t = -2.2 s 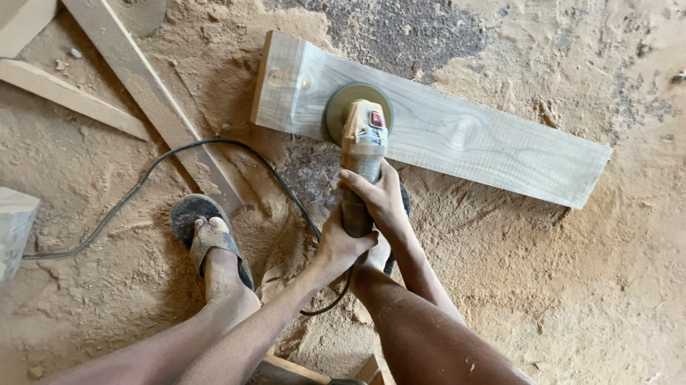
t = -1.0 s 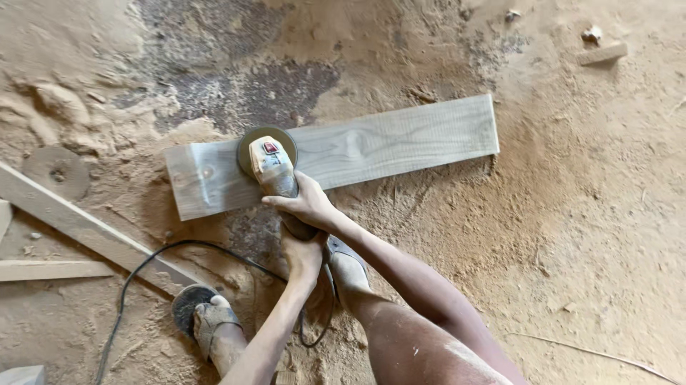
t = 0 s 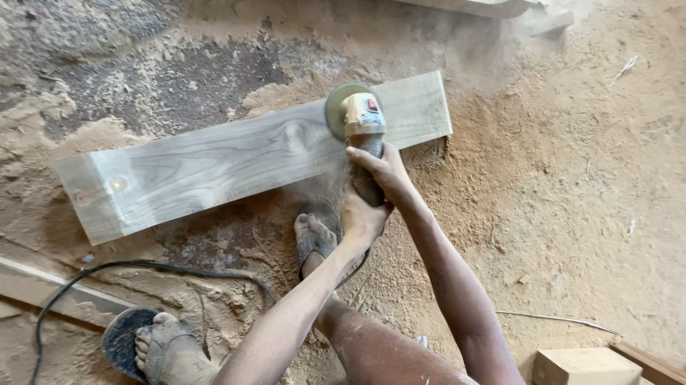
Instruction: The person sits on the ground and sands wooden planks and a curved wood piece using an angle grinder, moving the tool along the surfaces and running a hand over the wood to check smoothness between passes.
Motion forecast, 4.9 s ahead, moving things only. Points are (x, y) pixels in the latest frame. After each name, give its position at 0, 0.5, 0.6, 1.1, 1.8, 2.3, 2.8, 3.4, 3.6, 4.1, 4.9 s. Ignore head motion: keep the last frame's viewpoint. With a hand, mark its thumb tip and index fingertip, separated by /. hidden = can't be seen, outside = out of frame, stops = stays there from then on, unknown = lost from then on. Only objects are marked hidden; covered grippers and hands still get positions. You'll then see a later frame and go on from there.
corded angle grinder with sanding disc: (364, 141) (434, 137) (433, 140) (293, 158) (242, 163) (282, 182) (236, 204) (234, 221) (243, 222) (317, 196) (344, 166)
left hand: (395, 199)/(353, 173) (444, 196)/(414, 174) (443, 200)/(413, 179) (332, 212)/(309, 198) (297, 193)/(282, 196) (327, 230)/(305, 214) (281, 243)/(268, 229) (285, 253)/(267, 240) (291, 249)/(277, 236) (358, 240)/(336, 230) (372, 214)/(356, 202)
right hand: (352, 151)/(355, 148) (425, 135)/(422, 139) (423, 139)/(420, 141) (280, 174)/(286, 168) (360, 212)/(386, 200) (248, 214)/(268, 200) (213, 236)/(223, 222) (217, 256)/(229, 224) (235, 252)/(242, 226) (304, 221)/(310, 208) (327, 185)/(332, 181)

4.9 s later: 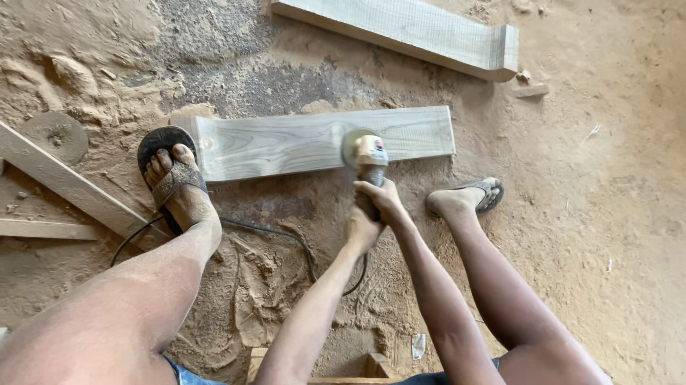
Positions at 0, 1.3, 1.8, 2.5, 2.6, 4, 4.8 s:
corded angle grinder with sanding disc: (370, 172) (411, 152) (397, 167) (315, 157) (328, 157) (432, 152) (347, 186)
left hand: (388, 215)/(375, 207) (426, 197)/(401, 183) (410, 211)/(390, 201) (344, 192)/(327, 180) (354, 194)/(336, 183) (437, 189)/(421, 181) (367, 213)/(370, 210)
right hand: (357, 182)/(359, 183) (403, 160)/(400, 164) (386, 177)/(388, 179) (304, 171)/(323, 155) (318, 171)/(336, 151) (420, 159)/(427, 155) (340, 203)/(352, 188)

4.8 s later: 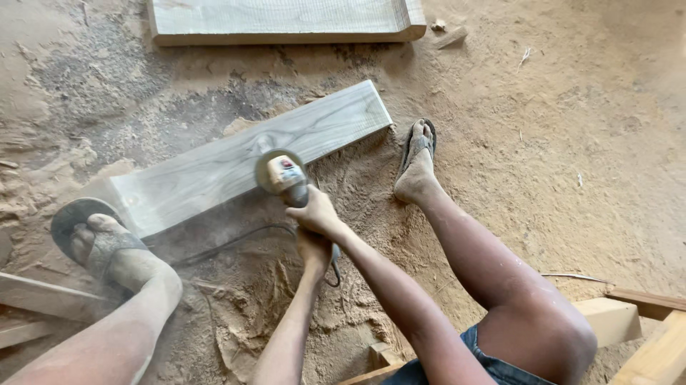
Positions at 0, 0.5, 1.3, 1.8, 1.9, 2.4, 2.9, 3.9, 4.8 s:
corded angle grinder with sanding disc: (294, 192) (360, 161) (328, 167) (347, 134) (360, 125) (383, 124) (386, 140) (330, 171) (345, 135)
left hand: (321, 213)/(324, 208) (383, 191)/(372, 187) (353, 199)/(350, 206) (372, 168)/(364, 173) (380, 161)/(371, 165) (403, 166)/(378, 162) (402, 178)/(379, 177) (358, 208)/(347, 204) (353, 173)/(346, 167)
right hand: (292, 212)/(301, 193) (354, 179)/(363, 170) (326, 189)/(331, 177) (337, 148)/(344, 138) (352, 141)/(359, 136) (372, 135)/(377, 136) (375, 148)/(380, 150) (322, 186)/(332, 175) (330, 141)/(343, 138)

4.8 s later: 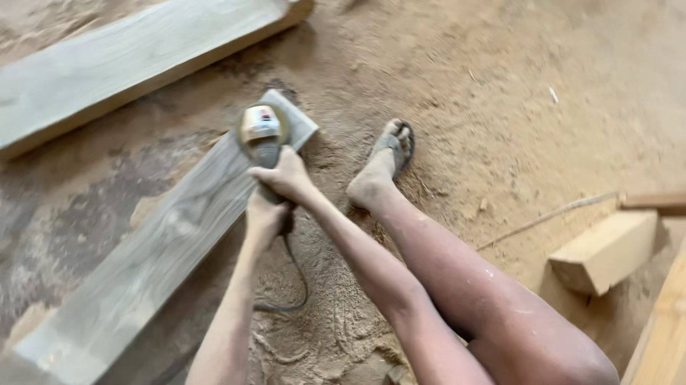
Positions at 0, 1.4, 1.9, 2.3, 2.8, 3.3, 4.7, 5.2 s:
corded angle grinder with sanding disc: (267, 157) (223, 230) (291, 145) (291, 173) (254, 222) (278, 146) (370, 175) (340, 179)
left hand: (292, 196)/(283, 191) (265, 266)/(251, 258) (320, 188)/(305, 182) (312, 216)/(304, 213) (296, 246)/(272, 229) (227, 232)/(196, 218) (318, 151)/(297, 118) (284, 198)/(265, 181)
right hand: (253, 171)/(269, 158) (211, 249)/(232, 228) (271, 147)/(286, 146) (270, 173)/(280, 179) (241, 239)/(254, 216) (262, 161)/(267, 142) (356, 181)/(360, 178) (326, 185)/(333, 179)

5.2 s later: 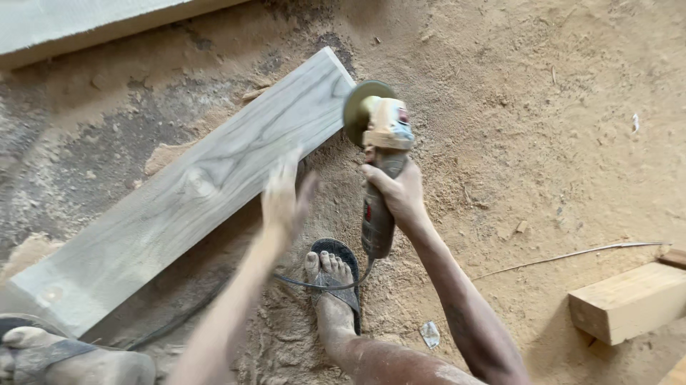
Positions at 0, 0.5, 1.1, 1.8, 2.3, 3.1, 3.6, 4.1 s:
corded angle grinder with sanding disc: (383, 166) (269, 153) (343, 102) (344, 162) (253, 200) (382, 124) (309, 194) (259, 179)
left hand: (316, 173)/(297, 146) (324, 206)/(302, 191) (381, 164)/(353, 151) (379, 226)/(353, 207) (310, 230)/(293, 214) (411, 193)/(376, 169) (365, 243)/(336, 223) (321, 212)/(302, 198)
right hand: (366, 170)/(374, 162) (256, 175)/(274, 157) (329, 106)/(340, 95) (334, 173)/(345, 163) (246, 222)/(267, 199) (370, 128)/(373, 130) (300, 217)/(315, 191) (252, 200)/(263, 180)

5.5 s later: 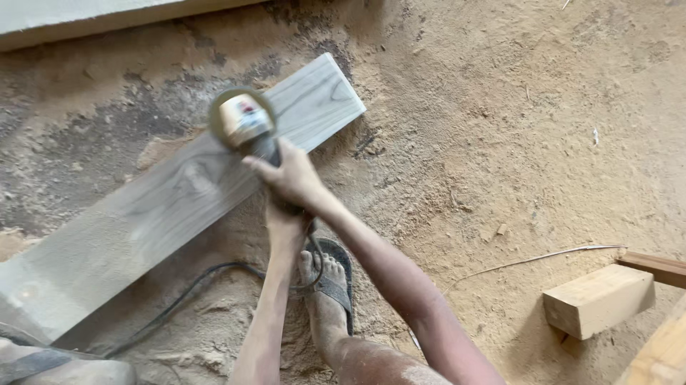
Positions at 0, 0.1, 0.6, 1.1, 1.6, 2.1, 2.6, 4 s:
corded angle grinder with sanding disc: (260, 148) (295, 122) (359, 165) (284, 189) (106, 239) (120, 232) (109, 228) outside
smooth curved plank with a central knot: (180, 196) (180, 196) (180, 196) (180, 196) (180, 196) (180, 196) (180, 196) (195, 150)
left hand: (304, 184)/(294, 175) (334, 179)/(319, 175) (385, 231)/(354, 208) (329, 256)/(305, 229) (215, 287)/(184, 268) (220, 284)/(190, 260) (212, 284)/(180, 262) outside/(77, 340)
right hand: (248, 161)/(262, 150) (282, 132)/(296, 132) (348, 168)/(355, 167) (331, 156)/(344, 136) (285, 109)/(322, 60) (238, 163)/(260, 104) (168, 262)/(135, 225) (205, 157)/(218, 124)

